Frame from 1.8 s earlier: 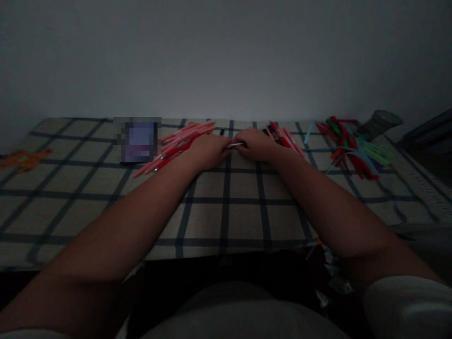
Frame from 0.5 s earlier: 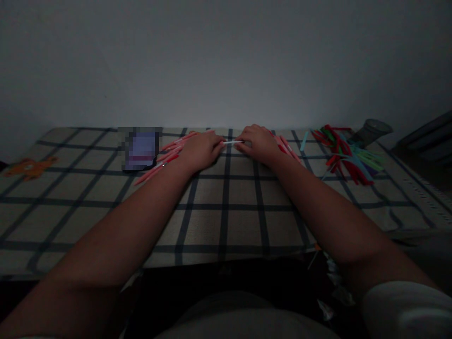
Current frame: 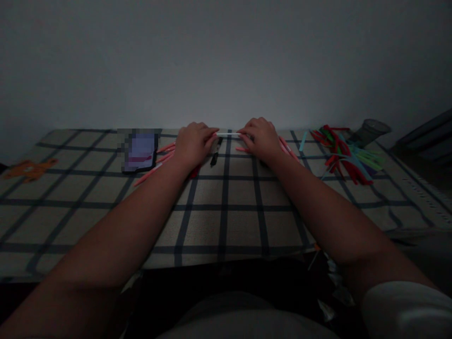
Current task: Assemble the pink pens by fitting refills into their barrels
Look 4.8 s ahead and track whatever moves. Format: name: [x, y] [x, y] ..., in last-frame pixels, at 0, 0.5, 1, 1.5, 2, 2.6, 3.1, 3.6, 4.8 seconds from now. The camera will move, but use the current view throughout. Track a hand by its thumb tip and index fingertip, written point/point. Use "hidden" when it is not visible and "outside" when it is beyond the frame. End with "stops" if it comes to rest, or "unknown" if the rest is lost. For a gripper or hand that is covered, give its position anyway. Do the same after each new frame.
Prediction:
thin white pen refill: [227, 134] [227, 129] [227, 130] [226, 129] [225, 130] [226, 137] [227, 141] [220, 130] [219, 131]
left hand: [216, 136]/[218, 132] [213, 134]/[216, 130] [213, 134]/[216, 131] [213, 134]/[215, 131] [212, 135]/[213, 133] [218, 139]/[223, 136] [222, 145]/[228, 139] [214, 136]/[218, 132] [213, 136]/[216, 134]
right hand: [239, 135]/[235, 135] [240, 132]/[238, 131] [242, 132]/[238, 132] [241, 133]/[238, 131] [239, 132]/[234, 131] [235, 138]/[229, 138] [233, 142]/[227, 145] [239, 137]/[237, 137] [242, 150]/[240, 151]

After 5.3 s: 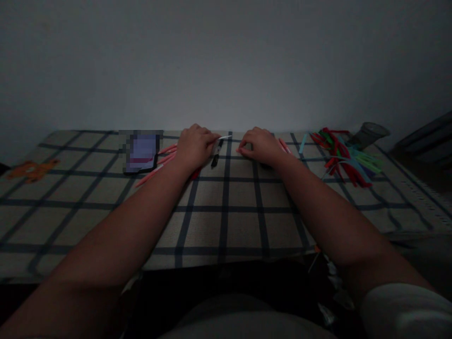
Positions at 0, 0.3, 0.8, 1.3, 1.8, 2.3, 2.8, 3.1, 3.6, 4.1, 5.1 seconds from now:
pink pen barrel: [242, 152] [242, 152] [242, 152] [242, 152] [242, 152] [242, 152] [242, 153] [244, 141] stops
right hand: [240, 148]/[239, 149] [241, 141]/[240, 143] [240, 142]/[239, 144] [241, 142]/[239, 144] [239, 145]/[238, 145] [236, 145]/[234, 140] [238, 151]/[244, 153] [239, 141]/[243, 143] stops

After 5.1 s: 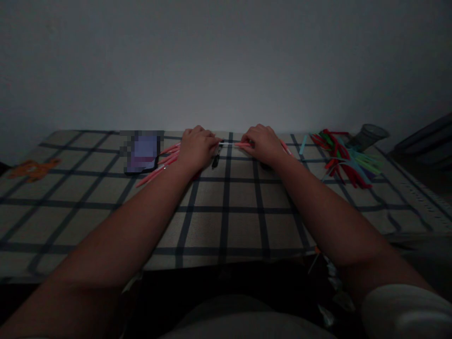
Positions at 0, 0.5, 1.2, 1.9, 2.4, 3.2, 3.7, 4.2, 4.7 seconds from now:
thin white pen refill: [226, 143] [227, 144] [230, 153] stops
pink pen barrel: [244, 145] [242, 146] [240, 149] [236, 149] stops
left hand: [218, 143]/[221, 143] [218, 145]/[222, 143] [223, 153]/[224, 153] stops
right hand: [237, 144]/[242, 145] [235, 145]/[241, 145] [234, 147]/[238, 148] [231, 148]/[237, 149] stops

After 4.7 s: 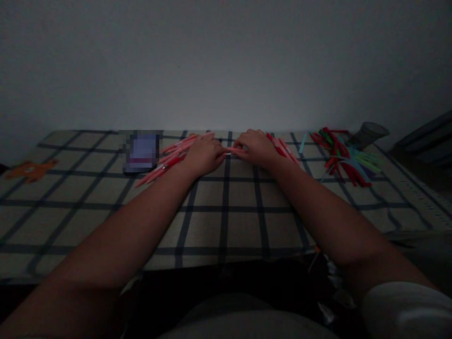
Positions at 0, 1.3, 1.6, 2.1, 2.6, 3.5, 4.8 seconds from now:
thin white pen refill: [229, 153] [229, 154] [229, 154] [229, 154] [229, 152] [229, 147] [227, 144]
pink pen barrel: [235, 151] [235, 153] [234, 154] [236, 150] [236, 153] [242, 143] [243, 142]
left hand: [225, 155]/[225, 155] [226, 155]/[224, 156] [226, 155]/[226, 156] [227, 155]/[226, 154] [226, 152]/[225, 153] [223, 149]/[225, 147] [220, 146]/[222, 145]
right hand: [229, 149]/[234, 149] [229, 153]/[235, 154] [229, 153]/[235, 154] [230, 150]/[237, 151] [229, 154]/[234, 154] [237, 143]/[240, 145] [237, 141]/[240, 144]

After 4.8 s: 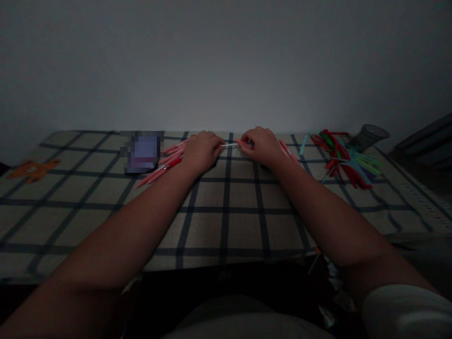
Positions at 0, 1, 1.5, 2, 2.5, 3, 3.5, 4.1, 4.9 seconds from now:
pink pen barrel: [244, 143] [240, 148] [244, 145] [241, 154] stops
right hand: [238, 143]/[241, 146] [234, 146]/[237, 148] [238, 144]/[242, 147] [236, 154]/[240, 155] [239, 152]/[239, 152] [236, 155]/[239, 156] stops

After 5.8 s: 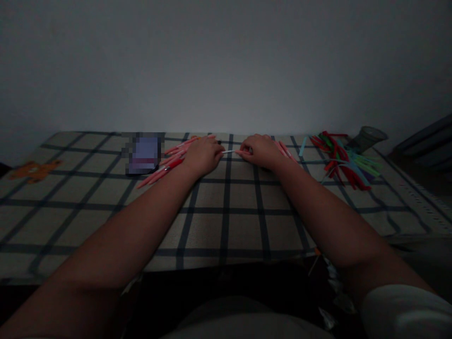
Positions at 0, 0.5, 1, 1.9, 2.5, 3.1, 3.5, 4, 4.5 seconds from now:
left hand: [222, 153]/[223, 154] [224, 155]/[223, 157] [225, 156]/[223, 159] [225, 156]/[223, 159] [226, 156]/[223, 160] [226, 157]/[223, 160] [228, 160]/[225, 160] [226, 155]/[222, 158] [221, 148]/[223, 148]
right hand: [238, 152]/[243, 153] [237, 154]/[242, 155] [236, 155]/[239, 156] [235, 156]/[239, 158] [235, 157]/[238, 157] [234, 158]/[236, 158] [233, 160]/[234, 161] [235, 158]/[236, 159] [241, 152]/[243, 153]

